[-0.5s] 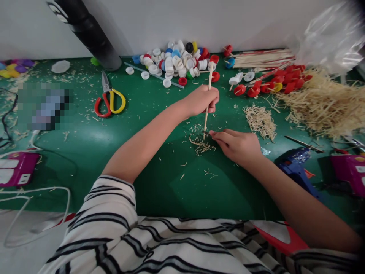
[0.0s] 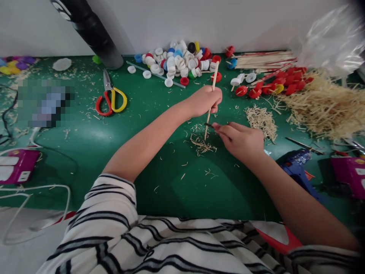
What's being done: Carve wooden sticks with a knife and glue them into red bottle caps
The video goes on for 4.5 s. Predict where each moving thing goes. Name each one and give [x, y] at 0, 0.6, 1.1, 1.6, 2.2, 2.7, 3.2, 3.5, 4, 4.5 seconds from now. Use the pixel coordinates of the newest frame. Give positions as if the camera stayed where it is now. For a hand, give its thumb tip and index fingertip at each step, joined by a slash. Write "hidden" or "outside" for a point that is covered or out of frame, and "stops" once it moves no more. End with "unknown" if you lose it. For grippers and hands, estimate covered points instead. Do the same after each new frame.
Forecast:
small black craft knife: [212, 126] [209, 140] [209, 141] [210, 134] [211, 138] [211, 141] [211, 138] [211, 141] [211, 138] [211, 136]
right hand: [217, 131]/[216, 134] [214, 140]/[214, 141] [215, 142]/[213, 144] [215, 137]/[216, 139] [217, 141]/[216, 142] [217, 143]/[217, 144] [218, 140]/[217, 142] [218, 143]/[218, 145] [216, 141]/[217, 143] [216, 139]/[217, 142]

